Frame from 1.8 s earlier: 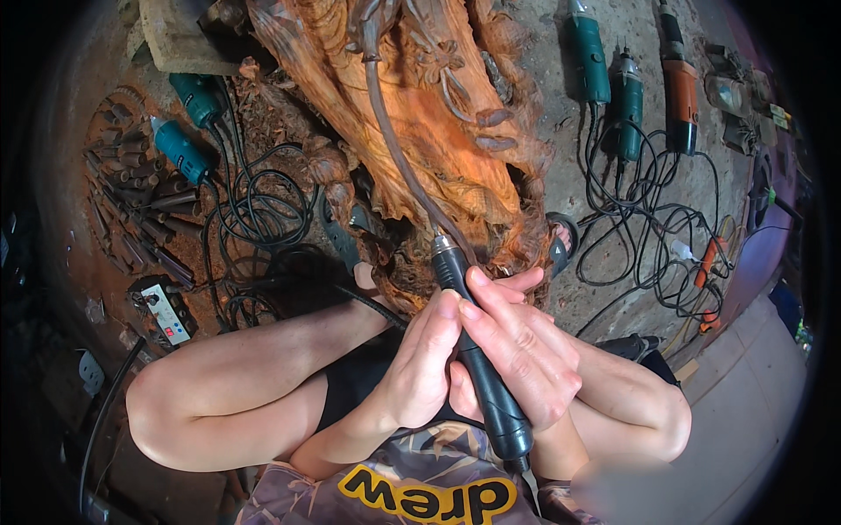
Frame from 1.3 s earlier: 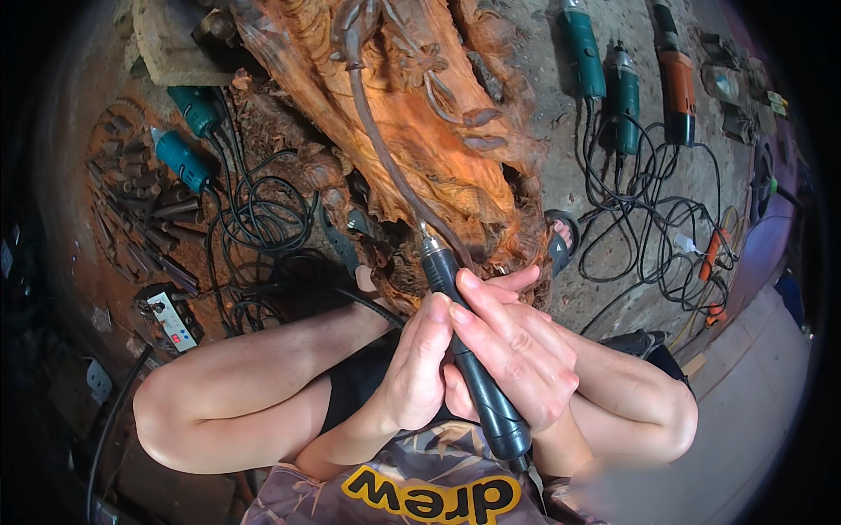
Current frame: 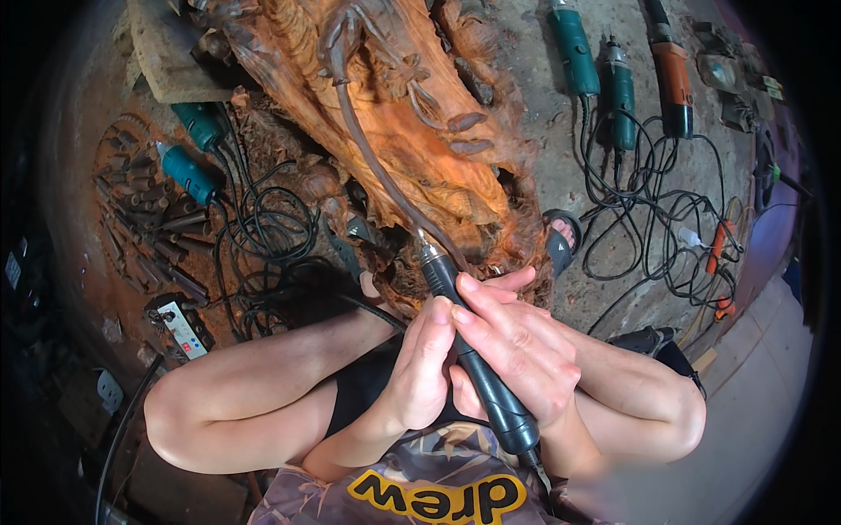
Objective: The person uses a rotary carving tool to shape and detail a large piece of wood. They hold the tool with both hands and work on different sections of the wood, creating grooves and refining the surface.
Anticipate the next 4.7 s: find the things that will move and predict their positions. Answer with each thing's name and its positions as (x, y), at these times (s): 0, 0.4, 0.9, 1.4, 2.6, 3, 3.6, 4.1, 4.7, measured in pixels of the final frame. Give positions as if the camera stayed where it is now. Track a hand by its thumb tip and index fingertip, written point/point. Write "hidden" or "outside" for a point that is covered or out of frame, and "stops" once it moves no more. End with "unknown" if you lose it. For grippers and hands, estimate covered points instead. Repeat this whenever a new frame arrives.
black rotary carving tool: (476, 353) (482, 356) (489, 360) (503, 360) (505, 370) (470, 384) (470, 379) (477, 389) (481, 388)
left hand: (433, 298)/(515, 290) (435, 305)/(515, 293) (448, 314)/(517, 300) (457, 307)/(535, 284) (459, 309)/(534, 295) (439, 327)/(518, 332) (438, 314)/(518, 328) (436, 323)/(519, 335) (444, 327)/(517, 336)
right hand: (453, 348)/(458, 307) (460, 353)/(463, 308) (464, 362)/(469, 315) (477, 376)/(486, 313) (485, 370)/(488, 325) (446, 389)/(459, 346) (454, 368)/(463, 332) (456, 381)/(470, 338) (461, 385)/(473, 340)

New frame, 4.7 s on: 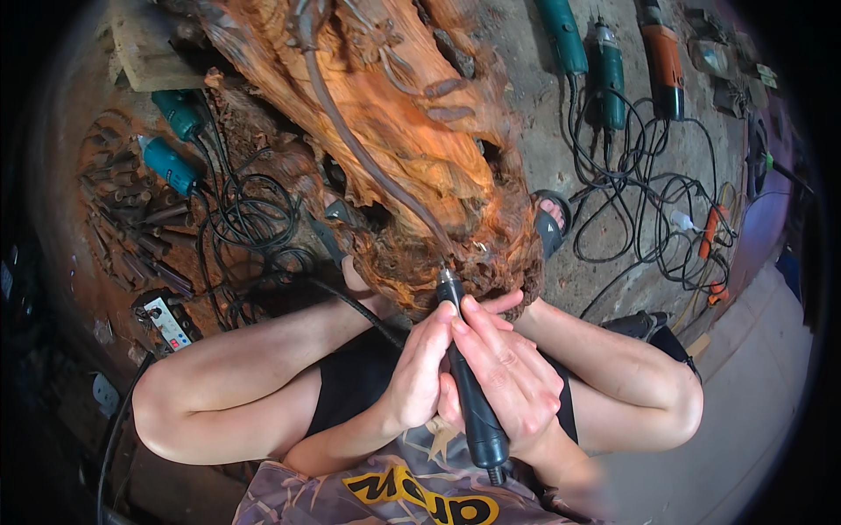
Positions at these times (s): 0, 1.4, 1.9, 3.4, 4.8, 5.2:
black rotary carving tool: (470, 374) (501, 304) (511, 319) (523, 324) (578, 334) (592, 257)
left hand: (429, 310)/(508, 317) (438, 225)/(518, 220) (454, 244)/(528, 235) (475, 252)/(536, 239) (549, 305)/(583, 289) (518, 243)/(569, 217)
right hand: (449, 370)/(460, 322) (473, 334)/(475, 234) (486, 347)/(491, 253) (494, 356)/(503, 261) (582, 390)/(572, 307) (613, 274)/(562, 237)

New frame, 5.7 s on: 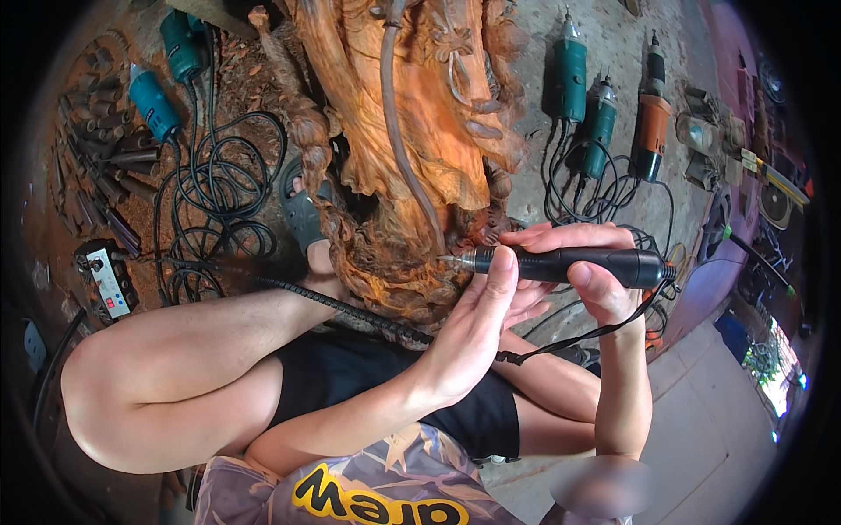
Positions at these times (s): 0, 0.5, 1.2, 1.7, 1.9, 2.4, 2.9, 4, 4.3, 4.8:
black rotary carving tool: (562, 265) (562, 262) (560, 241) (561, 222) (556, 231) (573, 215) (564, 180) (558, 143) (590, 227) (484, 360)
left hand: (493, 246)/(542, 242) (491, 246)/(531, 238) (503, 232)/(545, 229) (486, 205)/(557, 212) (486, 221)/(567, 231) (497, 196)/(580, 205) (485, 153)/(571, 166) (460, 110)/(545, 119) (549, 165)/(581, 185) (504, 333)/(503, 353)
right hand: (575, 275)/(528, 239) (577, 274)/(527, 237) (595, 244)/(530, 222) (603, 214)/(535, 202) (589, 226)/(525, 213) (608, 212)/(537, 192) (599, 170)/(521, 159) (599, 133)/(516, 118) (631, 330)/(578, 189) (523, 387)/(493, 349)

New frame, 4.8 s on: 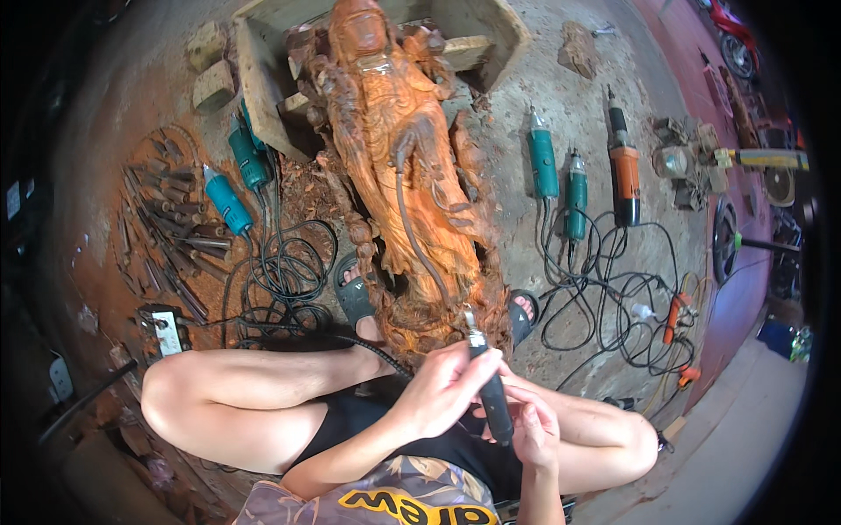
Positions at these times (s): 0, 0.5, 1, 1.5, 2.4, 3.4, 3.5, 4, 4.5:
black rotary carving tool: (489, 385) (480, 418) (489, 375) (499, 350) (488, 385) (496, 374) (493, 373) stops
left hand: (492, 351)/(500, 373) (462, 372)/(495, 386) (469, 316)/(503, 328) (468, 310)/(495, 335) (474, 330)/(503, 366) (471, 319)/(497, 342) (467, 315)/(496, 339) (463, 316)/(497, 332) (471, 328)/(497, 346)
right hand: (528, 407)/(501, 383) (447, 464)/(493, 413) (473, 386)/(489, 335) (484, 352)/(487, 316) (468, 390)/(483, 347) (478, 371)/(487, 332) stops

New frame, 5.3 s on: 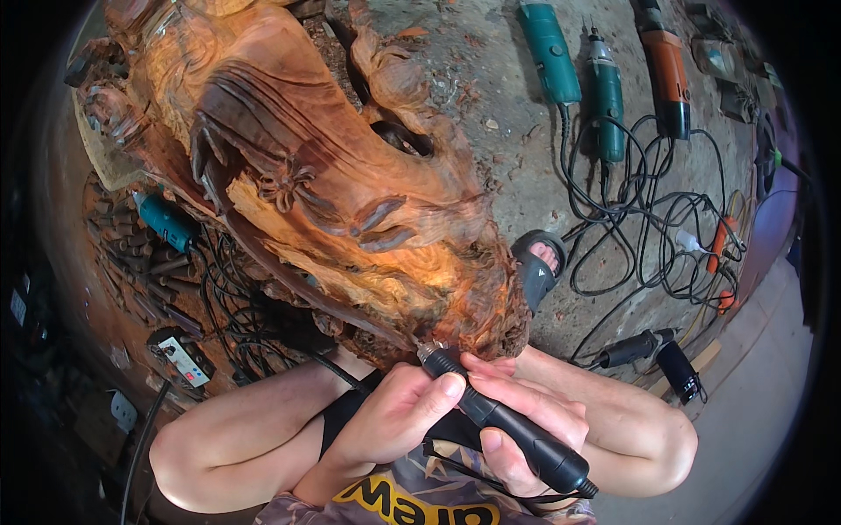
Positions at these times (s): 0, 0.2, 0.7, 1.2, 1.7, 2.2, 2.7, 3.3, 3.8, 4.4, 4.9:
black rotary carving tool: (505, 420) (507, 418) (502, 406) (495, 398) (488, 395) (483, 390) (491, 400) (475, 417) (475, 417) (489, 399) (474, 394)
left hand: (461, 375)/(500, 376) (461, 371)/(500, 375) (446, 365)/(490, 363) (440, 359)/(496, 358) (433, 353)/(491, 344) (426, 347)/(490, 337) (456, 380)/(513, 351) (430, 395)/(507, 349) (437, 385)/(505, 342) (448, 371)/(508, 352) (427, 369)/(496, 345)
right hand: (479, 431)/(475, 377) (478, 426)/(478, 370) (478, 419)/(470, 358) (479, 420)/(468, 353) (482, 421)/(466, 346) (466, 412)/(457, 346) (485, 444)/(480, 354) (469, 458)/(444, 375) (454, 449)/(448, 364) (478, 443)/(450, 355) (469, 441)/(442, 342)

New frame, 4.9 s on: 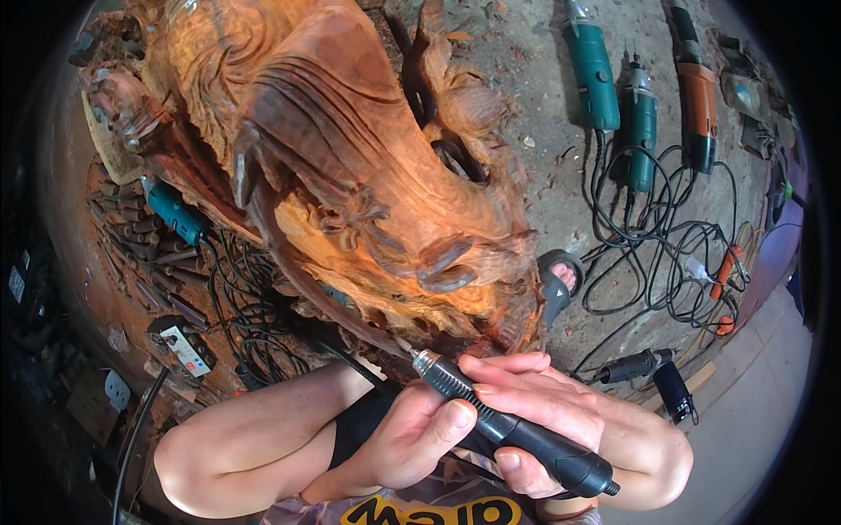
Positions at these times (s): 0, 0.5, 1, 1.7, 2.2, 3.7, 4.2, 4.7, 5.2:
black rotary carving tool: (511, 427) (507, 432) (489, 451) (479, 446) (516, 429) (496, 411) (491, 410) (486, 411) (482, 409)
left hand: (469, 403)/(528, 376) (461, 399)/(522, 371) (442, 407)/(513, 368) (427, 411)/(509, 362) (465, 394)/(526, 367) unknown
right hand: (505, 470)/(488, 381) (487, 464)/(476, 386) (488, 458)/(481, 384) (484, 450)/(478, 384) (502, 457)/(494, 377) (480, 460)/(449, 367) (470, 437)/(449, 356) (461, 429)/(443, 354) (460, 430)/(438, 351)

